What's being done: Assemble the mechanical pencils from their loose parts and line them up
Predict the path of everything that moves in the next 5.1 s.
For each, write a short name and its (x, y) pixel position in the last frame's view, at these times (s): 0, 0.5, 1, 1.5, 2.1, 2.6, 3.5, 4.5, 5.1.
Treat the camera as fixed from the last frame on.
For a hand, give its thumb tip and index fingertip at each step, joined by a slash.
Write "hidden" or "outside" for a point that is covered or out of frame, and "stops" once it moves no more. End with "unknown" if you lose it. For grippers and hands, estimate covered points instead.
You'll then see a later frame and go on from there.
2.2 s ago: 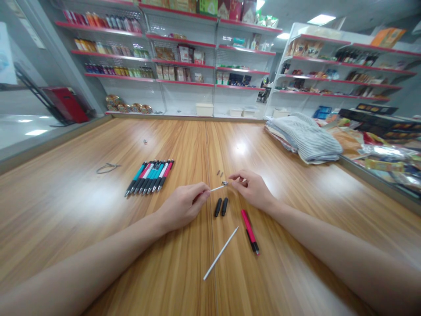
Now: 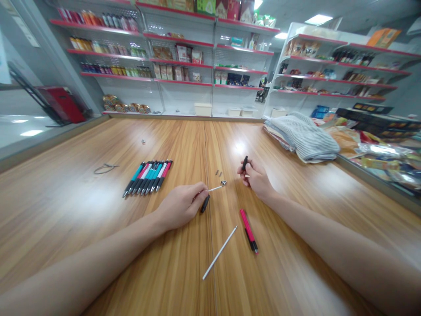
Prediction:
black pencil grip: (245, 164) (236, 158) (234, 174) (239, 177) (237, 184) (234, 188) (223, 181) (216, 185) (210, 188)
small metal spring: (220, 173) (220, 173) (221, 174) (225, 176) (220, 181) (219, 184) hidden hidden hidden
left hand: (208, 194)/(202, 201) (208, 193)/(203, 200) (207, 192)/(203, 200) (205, 189)/(201, 197) (205, 190)/(199, 197) (205, 191)/(199, 198) (205, 192)/(201, 198) (206, 192)/(207, 191) (207, 194)/(208, 193)
right hand: (245, 163)/(243, 164) (234, 162)/(234, 162) (225, 174)/(221, 173) (229, 175)/(227, 177) (227, 180)/(225, 182) (225, 183)/(224, 184) (222, 181)/(217, 172) (217, 190)/(212, 183) (217, 191)/(212, 187)

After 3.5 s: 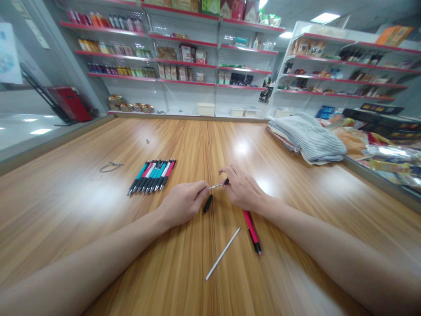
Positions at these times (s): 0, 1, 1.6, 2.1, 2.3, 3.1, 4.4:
black pencil grip: (227, 182) (219, 185) (214, 188) stops
left hand: (209, 192)/(204, 198) (210, 192)/(210, 191) (210, 194)/(212, 193) (210, 195)/(209, 197) (210, 195)/(209, 198) (210, 195)/(209, 198) (211, 197)/(212, 193)
right hand: (226, 181)/(221, 172) (221, 190)/(216, 183) (221, 191)/(215, 187) (222, 191)/(219, 188) (221, 192)/(219, 188) (220, 192)/(221, 185) (220, 194)/(220, 191)

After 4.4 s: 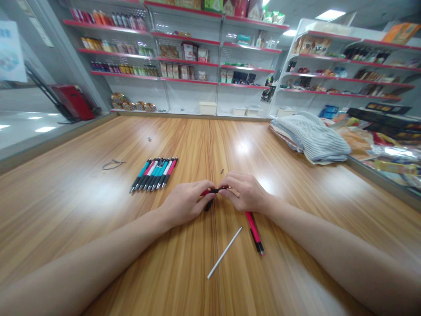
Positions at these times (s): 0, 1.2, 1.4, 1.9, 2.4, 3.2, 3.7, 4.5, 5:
right hand: (222, 193)/(222, 190) (222, 195)/(229, 197) (221, 194)/(228, 197) (221, 198)/(226, 196) (235, 172)/(232, 174) (233, 183)/(232, 184) (231, 184)/(229, 184) (227, 183)/(226, 182) (226, 183)/(224, 181)

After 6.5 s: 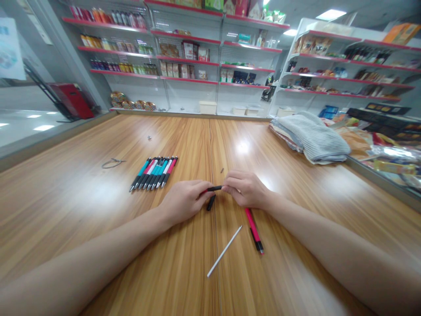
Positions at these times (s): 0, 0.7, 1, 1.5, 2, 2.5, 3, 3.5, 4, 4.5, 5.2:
pink pencil barrel with black clip: (205, 189) (208, 184) (209, 181) (206, 178) (207, 177) (207, 179) (211, 180) (222, 188) (223, 187) stops
black pencil grip: (214, 188) (219, 182) (222, 179) (227, 175) (229, 174) (227, 177) (229, 170) (232, 167) (230, 168) (232, 167) (233, 166)
silver cone tip: (222, 187) (226, 180) (230, 178) hidden hidden hidden (237, 166) (236, 159) (233, 160) (234, 160) (237, 159)
left hand: (212, 193)/(212, 194) (207, 183)/(204, 191) (205, 181)/(204, 186) (205, 182)/(205, 182) (203, 180)/(205, 180) (202, 176)/(205, 180) (208, 185)/(210, 181) (217, 221)/(229, 199) (219, 220)/(226, 213) (218, 218)/(228, 207) (215, 212)/(227, 206)
right hand: (225, 189)/(226, 190) (227, 182)/(235, 189) (231, 177)/(240, 186) (236, 172)/(243, 183) (239, 172)/(245, 183) (236, 176)/(241, 183) (236, 171)/(236, 179) (231, 172)/(230, 182) (230, 173)/(229, 182) (230, 173)/(231, 182) (232, 170)/(232, 181)

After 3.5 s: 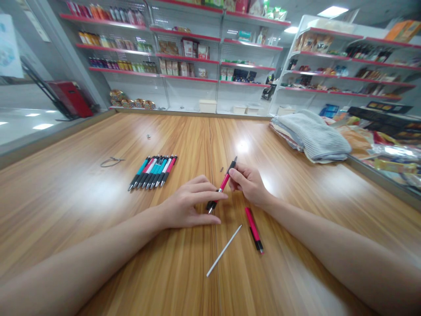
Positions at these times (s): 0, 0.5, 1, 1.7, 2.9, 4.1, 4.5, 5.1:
pink pencil barrel with black clip: (222, 187) (223, 186) (224, 186) (224, 184) (174, 158) hidden (135, 168) (136, 167)
black pencil grip: (232, 166) (230, 167) (232, 166) (233, 164) (182, 174) hidden (126, 180) (128, 179)
silver cone tip: (236, 158) (233, 159) (234, 158) (237, 157) (186, 183) hidden (121, 187) (123, 187)
left hand: (217, 220)/(229, 198) (218, 219)/(225, 212) (217, 217)/(228, 206) (214, 211)/(227, 205) (175, 148)/(180, 150) unknown
right hand: (231, 171)/(230, 181) (230, 172)/(229, 181) (230, 172)/(230, 181) (232, 169)/(231, 180) (226, 187)/(219, 175) (238, 164)/(236, 157) (238, 164)/(234, 159) (237, 165)/(232, 164)

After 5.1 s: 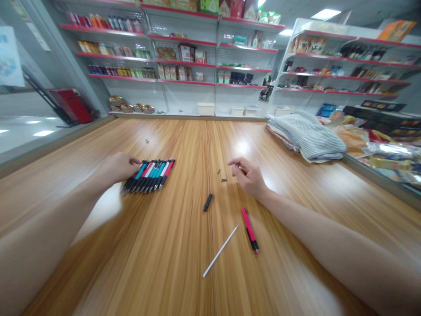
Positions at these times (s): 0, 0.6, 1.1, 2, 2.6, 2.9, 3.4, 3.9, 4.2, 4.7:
black pencil grip: (208, 203) (208, 203) (210, 202) (207, 204) (212, 203) (219, 206) (227, 210) (224, 206) (223, 207) (218, 194)
pink pencil barrel with black clip: (250, 230) (250, 230) (250, 230) (258, 225) (230, 188) (212, 184) (201, 176) (205, 179) stops
right hand: (233, 167)/(229, 165) (232, 172)/(229, 172) (233, 187)/(244, 198) (241, 219)/(251, 215) (234, 174)/(238, 184) (226, 175)/(221, 184) (226, 211)/(220, 209) (223, 204)/(228, 201) (227, 208)/(229, 203) (222, 192)/(227, 193)

